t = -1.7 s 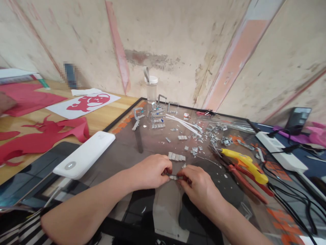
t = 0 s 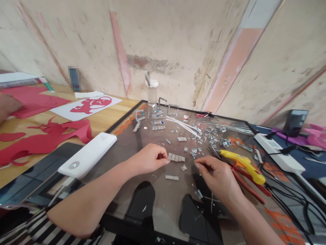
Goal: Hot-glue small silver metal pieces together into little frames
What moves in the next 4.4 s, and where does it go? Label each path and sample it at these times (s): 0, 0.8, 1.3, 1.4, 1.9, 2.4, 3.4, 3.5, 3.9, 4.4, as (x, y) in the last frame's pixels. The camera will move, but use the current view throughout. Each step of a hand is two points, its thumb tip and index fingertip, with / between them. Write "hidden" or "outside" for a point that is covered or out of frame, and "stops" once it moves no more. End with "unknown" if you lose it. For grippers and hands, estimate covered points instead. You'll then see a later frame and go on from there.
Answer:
small silver metal piece: (199, 194) (199, 194) (194, 187) (193, 185) (188, 177) (187, 179) (186, 179) (186, 182) stops
left hand: (168, 161)/(166, 164) (174, 161)/(166, 165) (177, 167)/(172, 170) (179, 170)/(176, 173) (189, 183)/(188, 176) (187, 184)/(186, 180) (185, 182)/(181, 179) (185, 185)/(181, 182) (186, 188)/(180, 184) (187, 189)/(181, 186)
right hand: (199, 164)/(195, 165) (198, 171)/(193, 173) (201, 190)/(201, 192) (197, 183)/(197, 186) (188, 174)/(188, 184) (187, 178)/(186, 186) (186, 177)/(189, 184) (185, 177)/(189, 186) (185, 180)/(188, 188) (183, 181)/(188, 188)

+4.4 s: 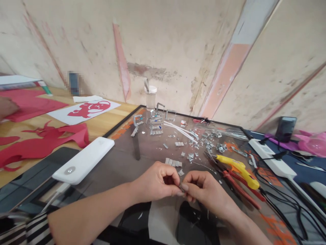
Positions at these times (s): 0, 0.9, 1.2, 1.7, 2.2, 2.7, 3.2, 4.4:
small silver metal piece: (182, 189) (181, 180) (182, 181) hidden hidden hidden hidden hidden
left hand: (184, 195)/(178, 191) (180, 185)/(178, 183) (178, 184)/(182, 181) (167, 195)/(167, 183) (167, 188)/(167, 183) (167, 186)/(168, 183) (167, 187)/(168, 183) (167, 189)/(169, 181)
right hand: (180, 186)/(184, 194) (184, 184)/(183, 183) (187, 185)/(188, 187) (188, 188)/(181, 186) (186, 186)/(180, 188) (185, 186)/(179, 187) (186, 187)/(179, 186) (240, 171)/(240, 168)

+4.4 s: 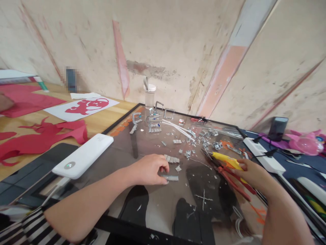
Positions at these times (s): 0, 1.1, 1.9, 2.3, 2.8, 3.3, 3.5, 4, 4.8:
yellow hot glue gun: (231, 162) (209, 162) (200, 169) (199, 171) (197, 172) stops
right hand: (234, 167)/(235, 164) (213, 172)/(211, 169) (204, 179)/(199, 175) (202, 181)/(195, 173) (202, 182)/(194, 172) stops

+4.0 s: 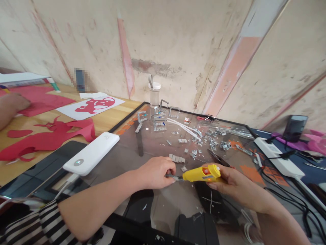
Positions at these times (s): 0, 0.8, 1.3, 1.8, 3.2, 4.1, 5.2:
yellow hot glue gun: (204, 174) (205, 175) (206, 172) (206, 172) (212, 168) (240, 166) (246, 169)
right hand: (209, 184)/(200, 172) (209, 186)/(199, 172) (210, 182)/(202, 172) (210, 183)/(201, 171) (217, 177)/(212, 173) (246, 161)/(248, 168) (189, 180)/(184, 181)

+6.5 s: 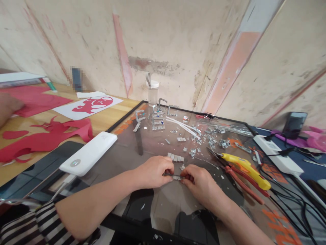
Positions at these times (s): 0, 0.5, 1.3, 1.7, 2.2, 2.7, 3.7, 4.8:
segmented silver metal strip: (176, 178) (176, 178) (176, 178) (176, 178) (176, 179) (176, 185) (174, 183) (173, 184)
left hand: (170, 178)/(171, 178) (171, 178)/(171, 179) (171, 177)/(171, 179) (170, 178)/(171, 179) (170, 179)/(171, 179) (169, 186)/(170, 185) (164, 186)/(166, 182) (164, 184)/(165, 183)
right hand: (187, 179)/(183, 181) (187, 180)/(183, 182) (186, 180)/(183, 182) (186, 180)/(183, 183) (186, 180)/(183, 183) (186, 186)/(183, 188) stops

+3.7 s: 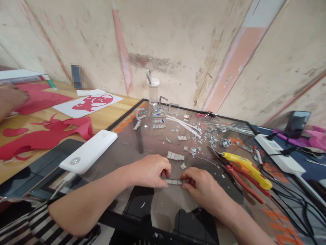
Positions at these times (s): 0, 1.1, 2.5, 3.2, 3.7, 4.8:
left hand: (165, 185)/(166, 181) (165, 183)/(166, 181) (164, 183)/(166, 182) (161, 180)/(161, 179) (162, 186)/(160, 182) (167, 145)/(153, 152)

